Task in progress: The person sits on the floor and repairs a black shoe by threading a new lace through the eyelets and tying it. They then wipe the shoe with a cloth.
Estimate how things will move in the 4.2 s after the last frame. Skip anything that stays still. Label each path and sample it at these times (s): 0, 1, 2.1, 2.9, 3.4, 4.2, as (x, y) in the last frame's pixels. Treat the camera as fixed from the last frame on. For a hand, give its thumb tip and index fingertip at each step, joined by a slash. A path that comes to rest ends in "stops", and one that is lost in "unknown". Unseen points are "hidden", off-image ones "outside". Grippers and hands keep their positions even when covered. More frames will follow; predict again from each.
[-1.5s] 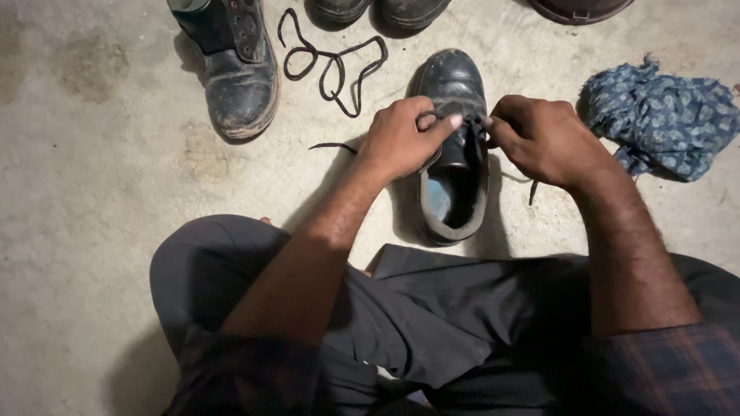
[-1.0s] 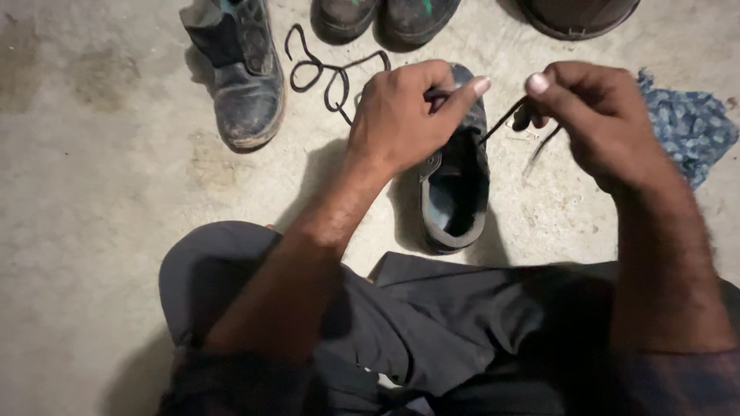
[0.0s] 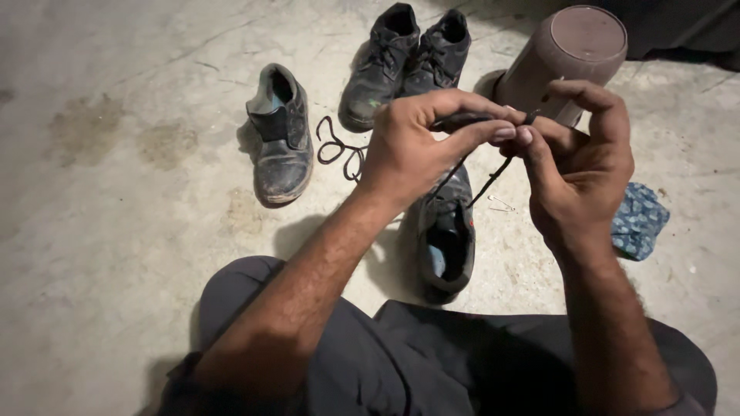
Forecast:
black shoelace: (497, 170) (493, 199) (446, 203) (432, 213) (431, 214) (426, 214)
left hand: (502, 131)/(504, 116) (433, 78)/(442, 84) (425, 229)/(410, 228) (418, 221)/(413, 219) (416, 219)/(415, 219) (354, 230)/(350, 233)
right hand: (523, 123)/(556, 90) (611, 114)/(612, 107) (453, 206)/(452, 196) (435, 223)/(440, 213) (430, 228)/(435, 215) (458, 237)/(478, 226)

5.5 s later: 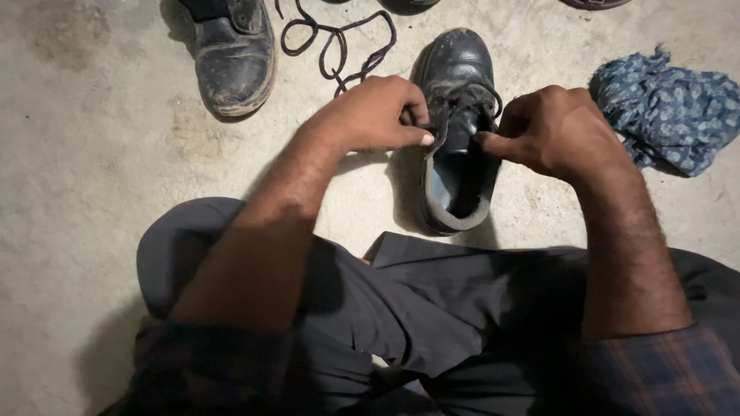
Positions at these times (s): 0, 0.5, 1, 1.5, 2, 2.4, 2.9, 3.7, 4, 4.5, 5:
black shoelace: (453, 104) (455, 108) (447, 112) (453, 112) (448, 114) (440, 121) (436, 111) (494, 71) (504, 61) (483, 103) (480, 101)
left hand: (428, 142)/(418, 126) (428, 124)/(404, 137) (427, 130)/(393, 119) (429, 131)/(419, 125) (438, 138)/(410, 138) (410, 132)/(416, 117) (406, 51)/(413, 40) (465, 86)/(502, 59) (451, 64)/(479, 47) (471, 108)/(512, 51) (469, 99)/(482, 86)
right hand: (489, 145)/(507, 127) (493, 145)/(511, 127) (494, 147)/(514, 128) (492, 148)/(510, 129) (492, 146)/(512, 129) (483, 139)/(517, 140) (487, 140)/(514, 138) (513, 93)/(521, 81) (560, 88)/(574, 75) (495, 117)/(502, 99) (489, 152)/(524, 127)

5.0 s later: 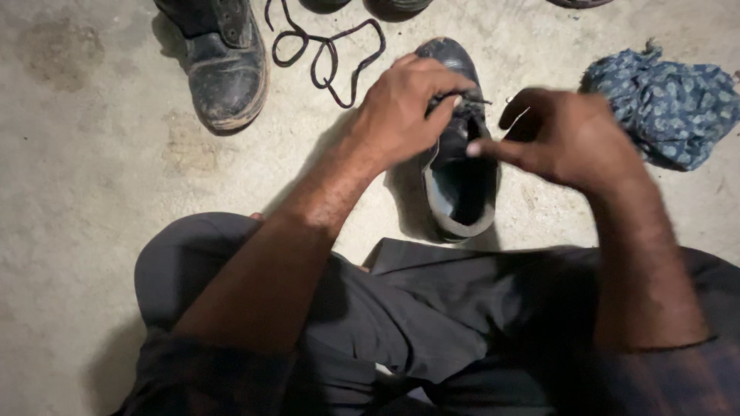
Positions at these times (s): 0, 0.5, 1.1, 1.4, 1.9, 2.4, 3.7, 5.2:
black shoelace: (467, 102) (477, 122) (469, 122) (470, 122) (473, 121) (477, 118) (492, 123) (487, 130)
left hand: (456, 100)/(469, 86) (468, 133)/(465, 126) (467, 127)/(462, 125) (474, 129)/(467, 123) (472, 127)/(466, 123) (472, 129)/(467, 123) (474, 140)/(488, 118) (467, 140)/(468, 103)
right hand: (479, 152)/(514, 125) (490, 139)/(502, 131) (505, 137)/(494, 138) (502, 137)/(492, 137) (497, 138)/(491, 136) (501, 122)/(491, 118) (502, 129)/(506, 120) (503, 143)/(502, 125)

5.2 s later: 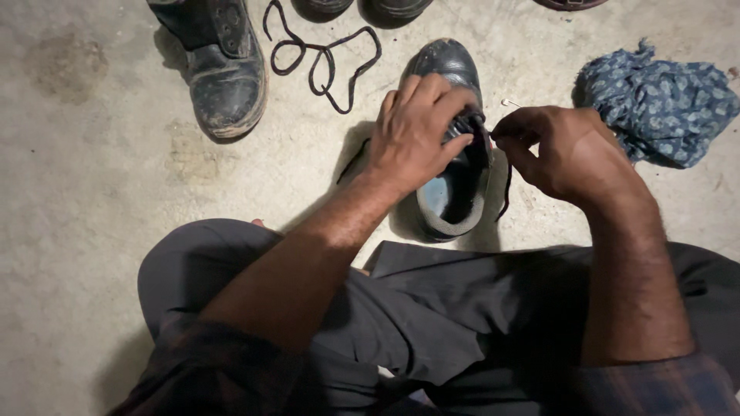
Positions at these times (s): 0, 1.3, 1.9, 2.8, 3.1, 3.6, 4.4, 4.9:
black shoelace: (488, 133) (484, 134) (458, 122) (456, 123) (457, 125) (456, 125) (457, 132) (458, 133)
left hand: (467, 143)/(469, 106) (459, 144)/(451, 100) (413, 118)/(409, 138) (426, 118)/(396, 147) (420, 117)/(395, 140) (412, 126)/(433, 107) (426, 143)/(418, 139) (420, 143)/(412, 138)
right hand: (505, 146)/(503, 128) (509, 155)/(501, 141) (492, 127)/(495, 136) (491, 128)/(498, 158) (492, 137)/(509, 155) (492, 138)/(484, 116) (491, 139)/(498, 133) (485, 148)/(493, 133)

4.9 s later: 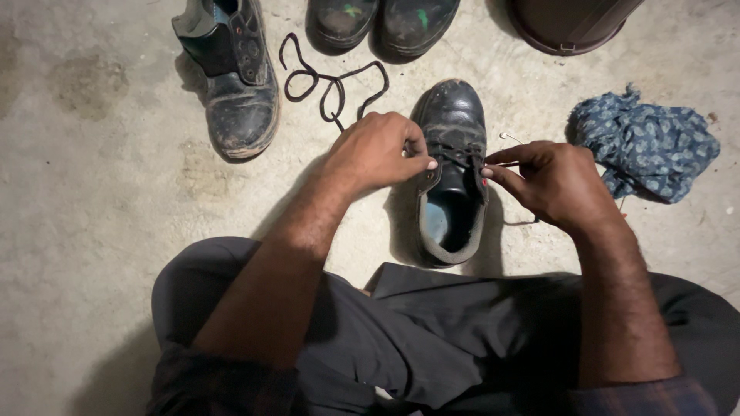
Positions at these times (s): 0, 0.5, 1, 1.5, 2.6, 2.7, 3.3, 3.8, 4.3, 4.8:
black shoelace: (461, 158) (485, 163) (485, 147) (477, 140) (463, 141) (459, 144) (454, 159) (448, 153) (446, 152) (449, 160)
left hand: (426, 167)/(417, 162) (432, 140)/(423, 126) (454, 139)/(455, 131) (455, 143)/(456, 128) (456, 143)/(458, 140) (455, 151)/(450, 149) (427, 170)/(422, 162) (421, 166)/(421, 162) (428, 164)/(426, 163) (403, 164)/(404, 170)
right hand: (486, 174)/(494, 160) (537, 126)/(515, 132) (544, 150)/(507, 116) (501, 142)/(502, 101) (469, 151)/(469, 128) (466, 154)/(462, 133) (457, 179)/(459, 160) (448, 173)/(453, 155) (445, 180)/(447, 160) (468, 200)/(474, 130)

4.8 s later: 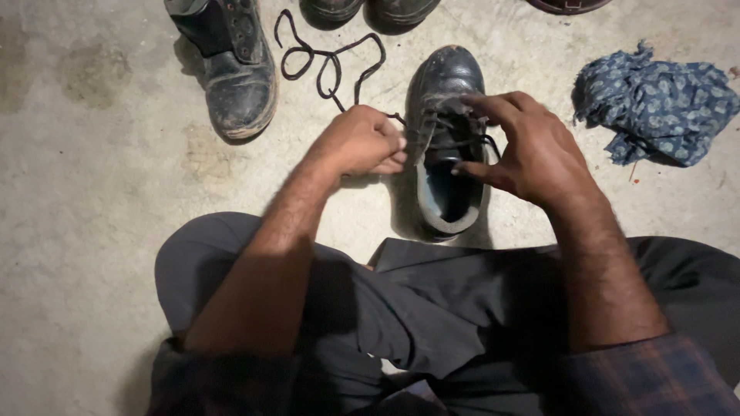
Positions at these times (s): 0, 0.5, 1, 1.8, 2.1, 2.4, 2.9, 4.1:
black shoelace: (445, 136) (428, 135) (445, 132) (446, 131) (439, 132) (431, 122) (468, 101) (483, 119)
left hand: (397, 143)/(399, 150) (329, 148)/(329, 138) (418, 148)/(408, 148) (420, 149)/(390, 165) (411, 109)/(397, 137) (415, 112)/(409, 101) (465, 118)/(465, 102) (478, 130)/(483, 110)
right hand: (465, 177)/(468, 102) (467, 177)/(469, 93) (464, 177)/(469, 92) (472, 179)/(469, 108) (465, 176)/(471, 103) (460, 167)/(478, 96) (486, 113)/(485, 41) (476, 132)/(489, 120)

